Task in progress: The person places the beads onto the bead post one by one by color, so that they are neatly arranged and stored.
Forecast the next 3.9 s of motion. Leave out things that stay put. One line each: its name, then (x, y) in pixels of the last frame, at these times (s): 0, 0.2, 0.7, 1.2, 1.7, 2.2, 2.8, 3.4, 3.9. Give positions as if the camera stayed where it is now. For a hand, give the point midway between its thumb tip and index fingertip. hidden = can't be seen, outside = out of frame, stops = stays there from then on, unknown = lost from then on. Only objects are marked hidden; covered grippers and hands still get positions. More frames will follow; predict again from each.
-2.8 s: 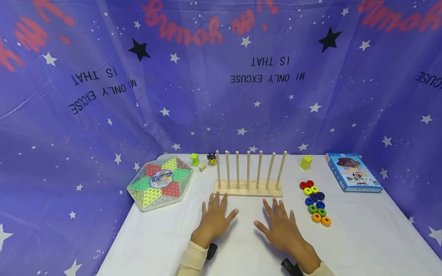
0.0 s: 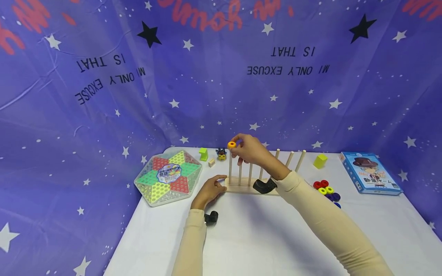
orange bead: (232, 145) (229, 154) (230, 182) stops
orange bead: (331, 219) (331, 219) (331, 219) (331, 219) (332, 217) (332, 217) (316, 180) (234, 144) (231, 148)
right hand: (229, 147) (229, 145) (280, 142) (338, 204) (338, 216) (333, 219) (314, 180) (232, 147) (229, 148)

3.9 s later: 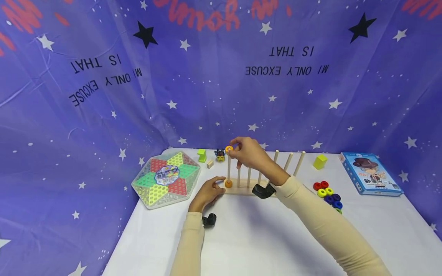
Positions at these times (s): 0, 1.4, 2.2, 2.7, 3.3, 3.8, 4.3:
orange bead: (229, 149) (229, 180) stops
green bead: (338, 212) (338, 212) (338, 211) (337, 186) (270, 145) (244, 146) (246, 182)
right hand: (227, 149) (340, 208) (337, 212) (335, 186) (265, 145) (238, 149) (238, 147)

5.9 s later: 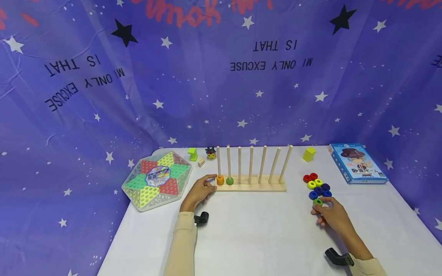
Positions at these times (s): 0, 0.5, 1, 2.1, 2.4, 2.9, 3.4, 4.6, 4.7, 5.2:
green bead: (318, 202) (318, 191) (281, 151) (225, 175) stops
blue bead: (327, 194) (327, 194) (327, 194) (327, 194) (327, 194) (327, 194) (327, 194) (305, 145) (293, 138) (245, 142)
right hand: (318, 202) (318, 191) (279, 151) (225, 144) (242, 142) (332, 173) (330, 194) (302, 145) (289, 139) (242, 143)

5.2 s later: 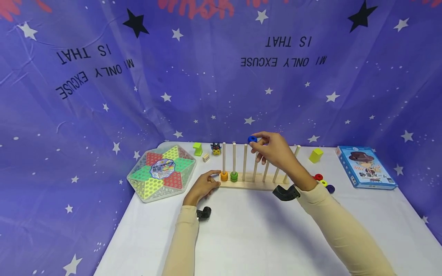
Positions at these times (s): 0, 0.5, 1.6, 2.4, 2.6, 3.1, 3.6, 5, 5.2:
blue bead: (252, 140) (247, 141) (244, 179) stops
blue bead: (318, 196) (318, 196) (318, 196) (318, 197) (318, 199) (317, 171) (268, 140) (244, 175) (244, 175)
right hand: (249, 141) (243, 143) (311, 162) (317, 196) (316, 198) (314, 170) (264, 142) (302, 147) (332, 165)

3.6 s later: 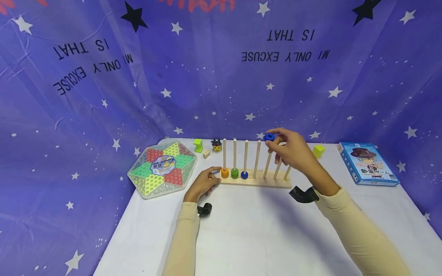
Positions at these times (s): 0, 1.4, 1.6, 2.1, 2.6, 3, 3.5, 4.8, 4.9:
blue bead: (269, 137) (245, 172) stops
dark purple bead: (332, 186) (332, 186) (332, 186) (332, 186) (335, 186) (326, 157) (271, 137) (255, 176) (255, 176)
right hand: (265, 139) (304, 144) (334, 162) (335, 186) (334, 186) (323, 157) (268, 138) (296, 142) (309, 149)

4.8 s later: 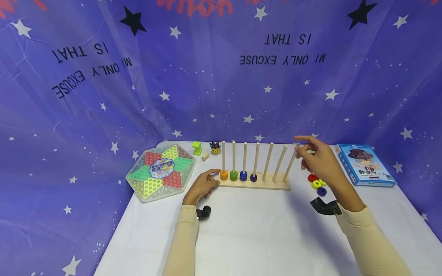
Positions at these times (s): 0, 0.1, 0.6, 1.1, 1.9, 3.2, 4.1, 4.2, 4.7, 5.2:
dark purple bead: (321, 192) (321, 192) (322, 191) (321, 192) (294, 155) (254, 174) stops
yellow bead: (323, 182) (323, 182) (323, 182) (323, 182) hidden hidden (323, 182) (322, 182) (325, 183) (313, 149)
right hand: (294, 144) (307, 151) (326, 187) (323, 192) (293, 157) (282, 138) (325, 182) (324, 181) (326, 181) (312, 149)

